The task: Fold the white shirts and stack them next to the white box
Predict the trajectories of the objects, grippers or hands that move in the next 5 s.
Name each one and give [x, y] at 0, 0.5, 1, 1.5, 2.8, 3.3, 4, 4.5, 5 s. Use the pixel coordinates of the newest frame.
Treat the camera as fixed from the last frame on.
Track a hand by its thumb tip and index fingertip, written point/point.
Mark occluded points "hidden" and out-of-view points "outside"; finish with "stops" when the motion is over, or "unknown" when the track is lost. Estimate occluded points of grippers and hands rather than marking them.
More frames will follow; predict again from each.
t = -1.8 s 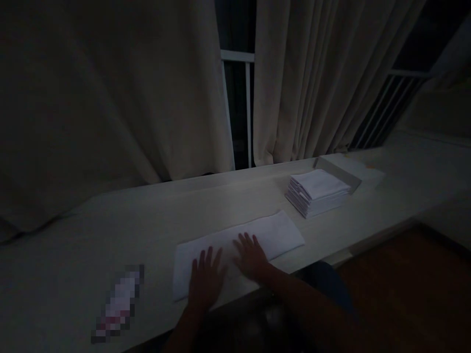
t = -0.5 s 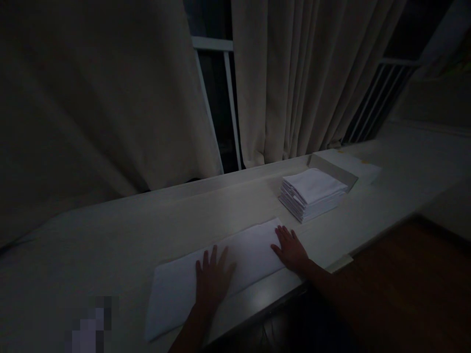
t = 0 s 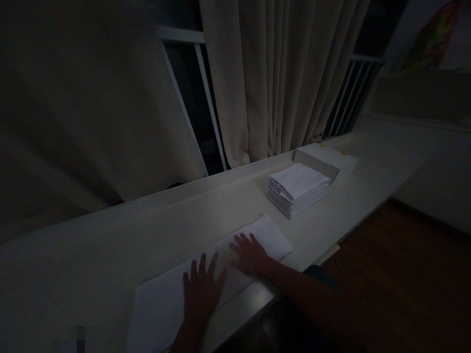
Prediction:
white shirt: [221, 273] [221, 273] [225, 284] [228, 297] [222, 286] [218, 291] [223, 287] stops
left hand: [225, 273]/[216, 254] [164, 298]/[158, 280] outside/[167, 349] unknown
right hand: [235, 261]/[234, 242] [256, 239]/[259, 223] [291, 295]/[278, 267] [303, 268]/[295, 261] [289, 253]/[289, 252] [269, 262]/[267, 251] outside outside/[128, 333] [126, 352]/[128, 323]

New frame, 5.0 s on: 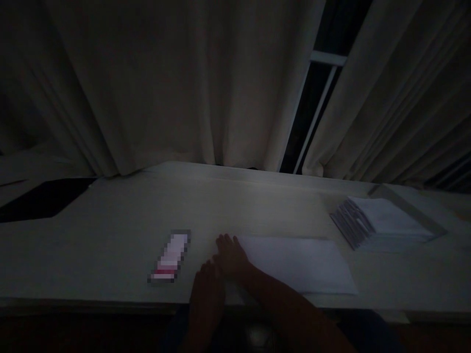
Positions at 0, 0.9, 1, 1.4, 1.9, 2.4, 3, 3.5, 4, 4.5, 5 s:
white shirt: [281, 264] [281, 264] [281, 264] [281, 264] [281, 264] [281, 264] [281, 264] [282, 257] [289, 256] stops
left hand: [220, 282]/[218, 263] [240, 253]/[235, 237] [243, 254]/[234, 236] [244, 254]/[233, 236] [298, 260]/[294, 241] [300, 263]/[296, 243] [301, 263]/[296, 243] [336, 288]/[343, 272] [351, 285]/[353, 270] [354, 282]/[350, 265] [348, 276]/[346, 262]
right hand: [215, 257]/[217, 241] [243, 253]/[240, 239] [252, 255]/[249, 239] [298, 251]/[293, 235] [303, 250]/[299, 234] [316, 245]/[313, 231] [337, 244]/[337, 233] [361, 295]/[360, 272] [360, 288]/[359, 272] [363, 287]/[359, 282] [360, 283]/[360, 276]

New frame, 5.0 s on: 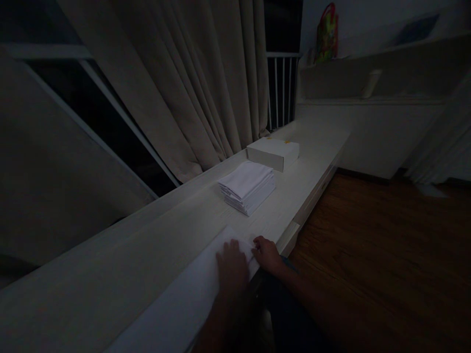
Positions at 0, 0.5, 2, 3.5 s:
white shirt: [196, 290] [198, 288] [192, 306] [192, 306]
left hand: [242, 257]/[240, 243] [243, 244]/[234, 231] [210, 304]/[192, 290] outside
right hand: [254, 250]/[254, 243] [256, 249]/[254, 246] [222, 261]/[221, 242] [224, 265]/[219, 248]

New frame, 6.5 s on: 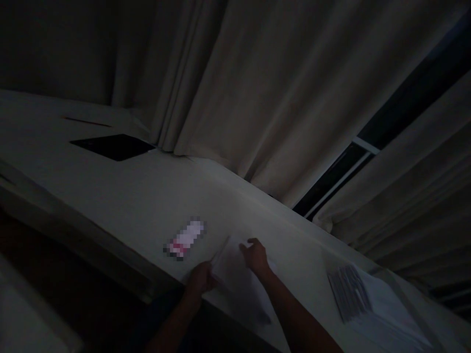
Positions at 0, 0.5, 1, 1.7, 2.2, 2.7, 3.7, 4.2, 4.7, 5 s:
white shirt: [239, 275] [247, 271] [247, 274] [255, 285] [254, 284] [250, 288] [254, 287] [258, 286] stops
left hand: [216, 263]/[217, 267] [230, 260]/[222, 251] [226, 263]/[222, 269] [247, 278]/[241, 284] [257, 262]/[245, 274] [247, 257]/[239, 270] [256, 259]/[246, 253] [299, 292]/[299, 280] [298, 294]/[298, 274] [279, 278]/[276, 259]
right hand: [241, 246]/[248, 242] [267, 317]/[273, 289] [273, 322]/[276, 294] [290, 331]/[287, 305] [289, 330]/[291, 301] unknown

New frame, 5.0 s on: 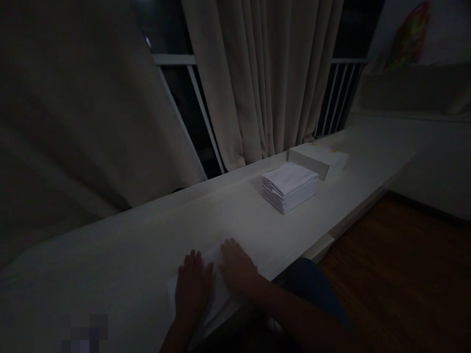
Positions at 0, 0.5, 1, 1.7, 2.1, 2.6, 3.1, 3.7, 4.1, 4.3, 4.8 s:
white shirt: [216, 283] [216, 283] [216, 283] [216, 283] [216, 293] [227, 302] [220, 283] [222, 272] [220, 274] [216, 278] [214, 278]
left hand: [211, 268]/[201, 254] [202, 294]/[184, 277] [218, 299]/[206, 277] [209, 295]/[201, 274] [211, 309]/[202, 285] outside/[204, 336] [178, 280]/[179, 278] [195, 290]/[193, 304] [199, 284]/[198, 297] [197, 291]/[198, 297] [193, 297]/[196, 298]
right hand: [223, 268]/[223, 248] [222, 273]/[226, 249] [215, 254]/[221, 237] [225, 268]/[223, 249] [235, 287]/[230, 261] [269, 297]/[251, 289] [239, 239]/[243, 238] [248, 247]/[251, 238] [250, 284]/[250, 250] [256, 275]/[251, 252] [257, 269]/[250, 254]

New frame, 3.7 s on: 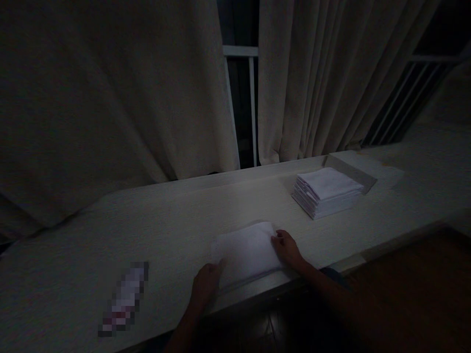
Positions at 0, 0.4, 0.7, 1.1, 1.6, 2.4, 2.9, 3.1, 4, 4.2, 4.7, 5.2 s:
left hand: [223, 262]/[219, 273] [228, 257]/[224, 268] [225, 262]/[224, 268] [221, 267]/[222, 268] [218, 266]/[217, 270] [231, 262]/[224, 250] [252, 276]/[248, 251] [252, 275]/[246, 251] [241, 265]/[230, 247] stops
right hand: [274, 238]/[276, 231] [270, 274]/[276, 243] [278, 267]/[277, 244] [279, 262]/[274, 247] [278, 263]/[267, 243] [280, 278]/[274, 253] [251, 247]/[258, 232] [251, 248]/[257, 232] [268, 228]/[264, 228] [282, 213]/[281, 226] [271, 243]/[272, 247] [281, 267]/[279, 248]

